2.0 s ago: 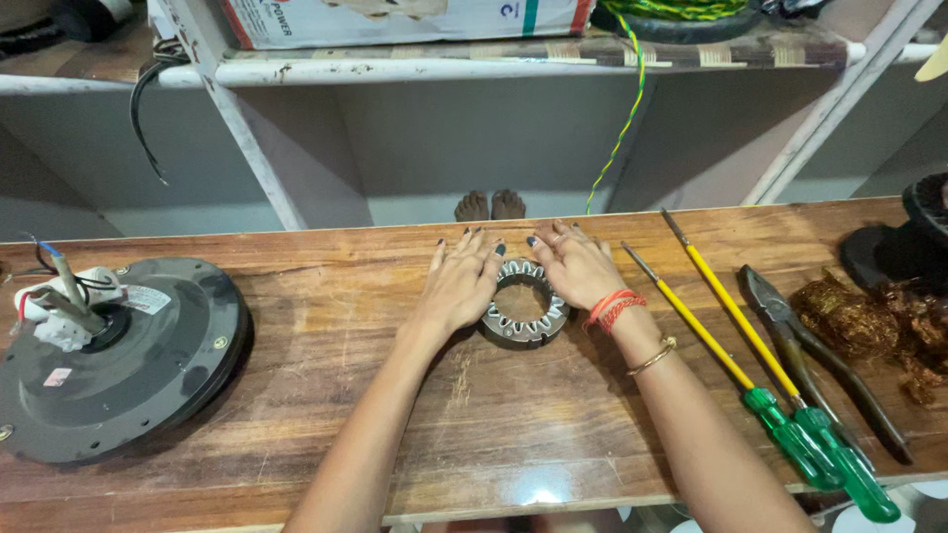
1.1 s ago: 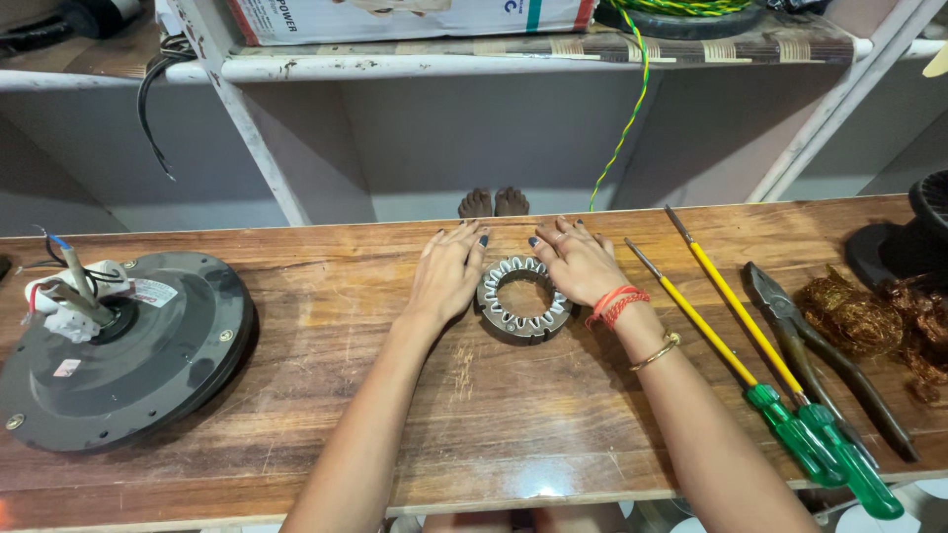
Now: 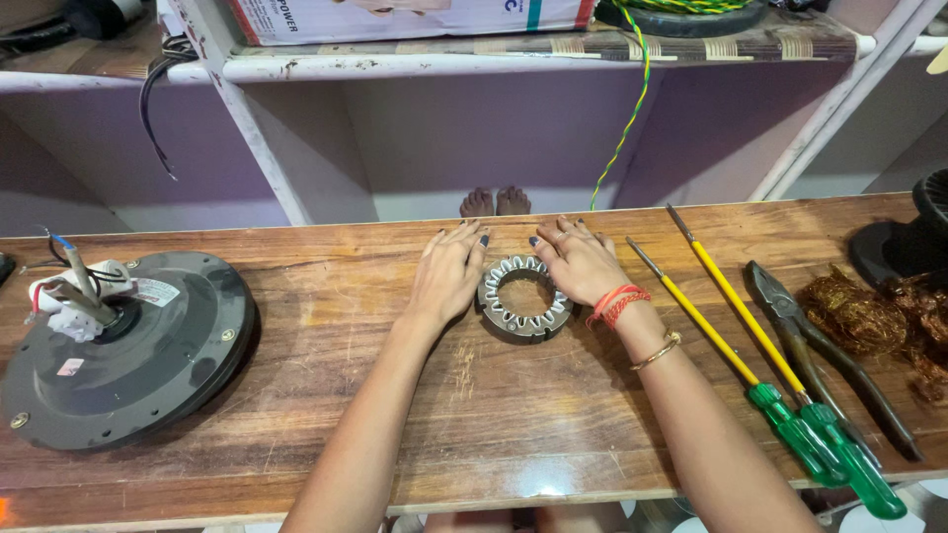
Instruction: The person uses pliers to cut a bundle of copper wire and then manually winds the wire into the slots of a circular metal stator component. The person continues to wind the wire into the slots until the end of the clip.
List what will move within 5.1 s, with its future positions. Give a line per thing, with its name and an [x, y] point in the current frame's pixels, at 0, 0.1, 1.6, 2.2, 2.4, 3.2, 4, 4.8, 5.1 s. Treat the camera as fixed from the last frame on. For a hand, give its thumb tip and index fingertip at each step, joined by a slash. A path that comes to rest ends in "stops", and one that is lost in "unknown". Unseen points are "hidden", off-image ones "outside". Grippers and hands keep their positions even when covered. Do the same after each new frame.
slotted metal stator ring: [524, 296] [524, 296] [524, 296] [525, 292] [528, 293] [526, 296] [517, 292] [511, 281] [509, 282]
dark-handled pliers: [809, 336] [809, 336] [809, 336] [809, 336] [809, 336] [767, 251] [600, 269] [586, 286] [587, 290]
left hand: [478, 241]/[482, 232] [478, 242]/[483, 230] [537, 388]/[542, 290] [532, 340]/[531, 223] [532, 339]/[529, 222] [530, 342]/[525, 222] [517, 339]/[507, 222] [521, 326]/[500, 217] [519, 330]/[500, 220]
right hand: [541, 246]/[542, 228] [541, 245]/[543, 228] [545, 241]/[546, 226] [558, 251]/[563, 221] [691, 274]/[732, 236] [760, 298]/[797, 262] [621, 315]/[631, 275] [614, 332]/[618, 282] [613, 334]/[617, 287]

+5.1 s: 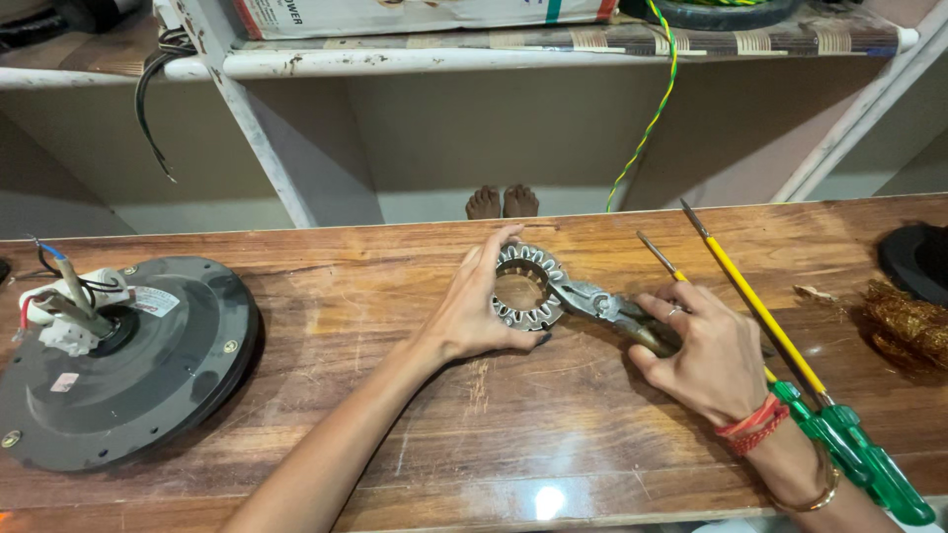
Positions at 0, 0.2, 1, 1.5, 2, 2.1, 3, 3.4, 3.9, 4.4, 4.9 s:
slotted metal stator ring: [524, 289] [527, 293] [527, 292] [531, 305] stops
dark-handled pliers: [625, 315] [632, 307] [633, 313] [633, 317] [624, 320] [623, 317] [625, 315] [628, 311] [626, 318] [774, 298] [772, 299]
left hand: [538, 344]/[517, 228] [543, 347]/[521, 235] [540, 347]/[521, 240] [539, 357]/[526, 245] [527, 361]/[528, 249] [527, 361]/[532, 248] [539, 360]/[527, 252] [531, 371]/[541, 246] [528, 365]/[529, 253] stops
right hand: [638, 350]/[643, 299] [645, 339]/[652, 287] [641, 345]/[646, 294] [639, 350]/[644, 300] [638, 353]/[637, 300] [636, 351]/[637, 299] [638, 347]/[640, 295] [641, 345]/[647, 292] [638, 350]/[639, 298] [753, 313]/[782, 281] [873, 330]/[890, 295]

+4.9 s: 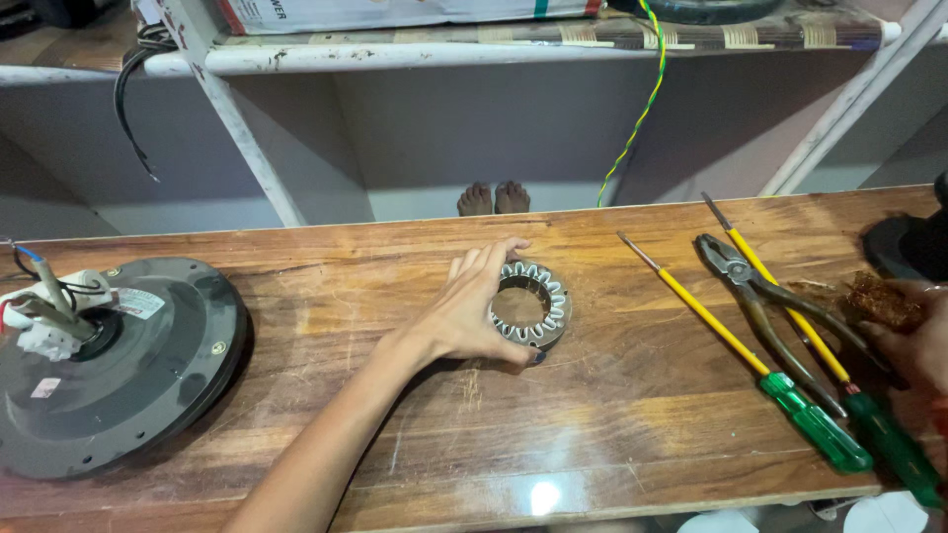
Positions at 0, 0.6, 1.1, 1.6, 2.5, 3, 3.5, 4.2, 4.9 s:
dark-handled pliers: [763, 299] [763, 299] [763, 299] [763, 299] [763, 299] [763, 299] [763, 299] [756, 298] [829, 296]
shorter yellow screwdriver with green handle: [742, 351] [742, 351] [742, 351] [742, 351] [741, 344] [740, 342] [936, 253] [889, 316] [889, 316]
longer yellow screwdriver with green handle: [822, 351] [822, 351] [822, 351] [822, 351] [822, 351] [822, 351] [822, 351] [746, 256] [770, 216]
golden copper wire tangle: [884, 303] [741, 257] [648, 299] [639, 301] [629, 280] [629, 278] [639, 281] [627, 282] [633, 287]
dark reddish copper wire tangle: [935, 301] [935, 301] [935, 301] [844, 282] [692, 269] [696, 278] [688, 270] [682, 272] [690, 277]
left hand: [524, 360]/[524, 244] [523, 362]/[523, 244] [529, 363]/[526, 242] [636, 333]/[655, 267] [617, 316]/[630, 231] [676, 339]/[723, 284] [663, 303]/[682, 260] [607, 313]/[611, 230] [611, 306]/[615, 256]
right hand: [861, 319]/[877, 284] [728, 270]/[738, 228] [717, 297]/[718, 250] [789, 277]/[813, 236] [683, 320]/[680, 280] [758, 378]/[764, 362] [845, 373]/[857, 352] [755, 340]/[772, 277] [671, 313]/[659, 266]

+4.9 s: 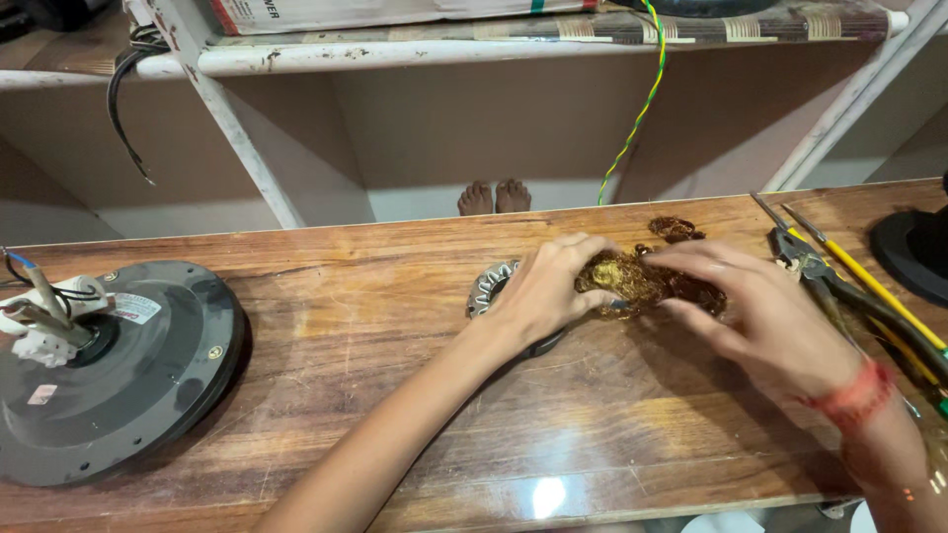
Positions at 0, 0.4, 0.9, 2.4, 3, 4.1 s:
golden copper wire tangle: [634, 284] [637, 274] [703, 299] [713, 291] [712, 309] [811, 314]
dark reddish copper wire tangle: [692, 274] [695, 266] [731, 256] [743, 252] [732, 249] [721, 273]
small golden wire tuft: [606, 274] [587, 243] [572, 227] [629, 322] [691, 360] [691, 360]
left hand: [613, 303]/[616, 253] [601, 261]/[602, 229] [581, 244]/[586, 212] [618, 313]/[633, 256] [717, 277]/[739, 233] [702, 266]/[697, 220]
right hand: [673, 310]/[661, 263] [710, 254]/[696, 245] [774, 256]/[776, 235] [665, 339]/[647, 326] [770, 235]/[765, 217] [708, 238]/[692, 238]

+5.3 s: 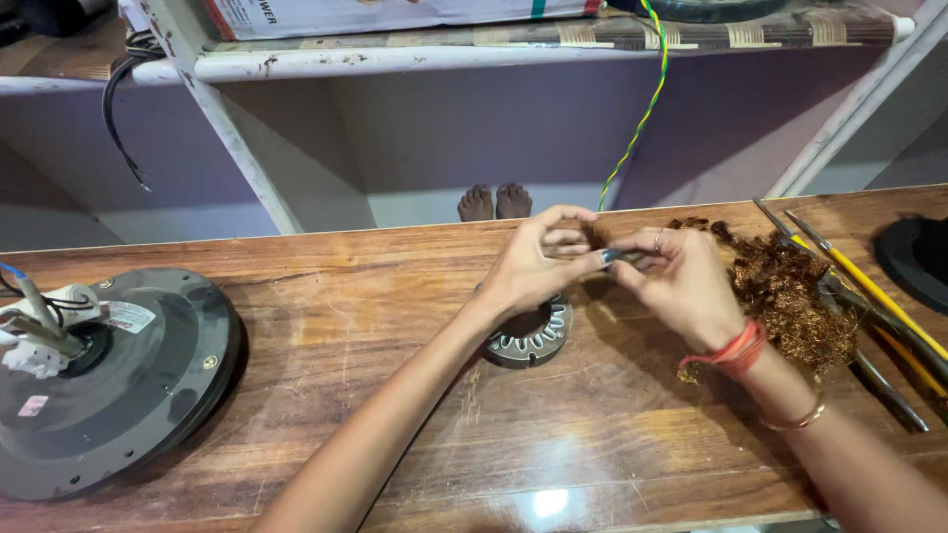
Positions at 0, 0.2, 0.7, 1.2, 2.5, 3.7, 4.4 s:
short strand bundle of copper wire: [595, 241] [584, 256] [605, 239] [589, 242] [571, 256] [545, 261] [546, 251]
left hand: [601, 257]/[597, 218] [587, 262]/[581, 246] [574, 238]/[579, 227] [577, 252]/[590, 227] [558, 259]/[570, 244] [525, 266]/[537, 243] [518, 234]/[535, 231]
right hand: [615, 265]/[608, 249] [608, 272]/[609, 255] [645, 233]/[627, 223] [618, 250]/[598, 228] [590, 264]/[568, 257] [562, 260]/[547, 262] [568, 264]/[556, 250]

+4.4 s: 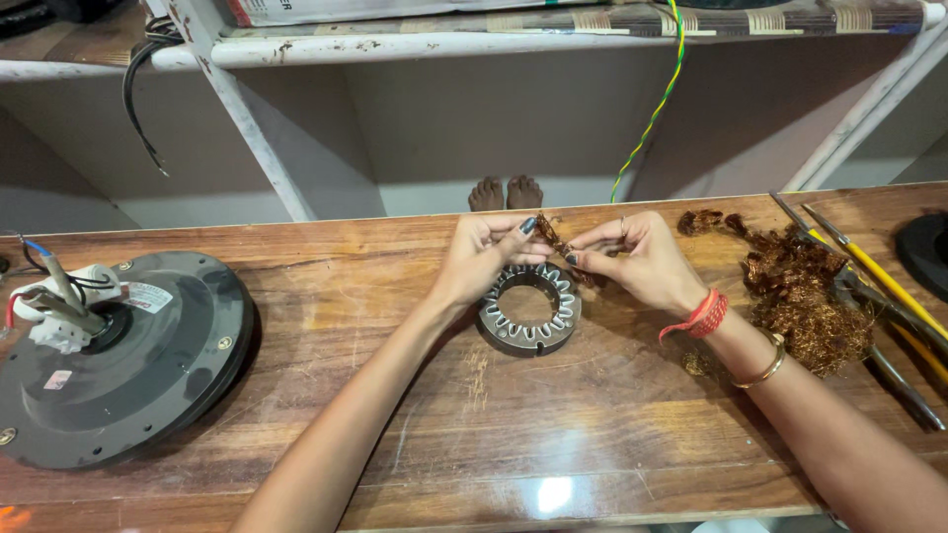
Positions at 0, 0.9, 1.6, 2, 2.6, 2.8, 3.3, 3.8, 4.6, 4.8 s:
left hand: [529, 226]/[546, 223] [542, 244]/[544, 215] [543, 242]/[543, 205] [543, 244]/[540, 206] [540, 259]/[559, 229] [523, 252]/[542, 234] [528, 249]/[541, 248] [533, 253]/[542, 256] [514, 253]/[538, 229] [519, 251]/[532, 242]
right hand: [579, 257]/[568, 243] [575, 250]/[561, 236] [574, 254]/[561, 241] [570, 250]/[559, 238] [569, 256]/[548, 247] [576, 259]/[554, 242] [570, 267]/[560, 249] [579, 264]/[563, 260] [578, 264]/[561, 279] [588, 257]/[575, 242]

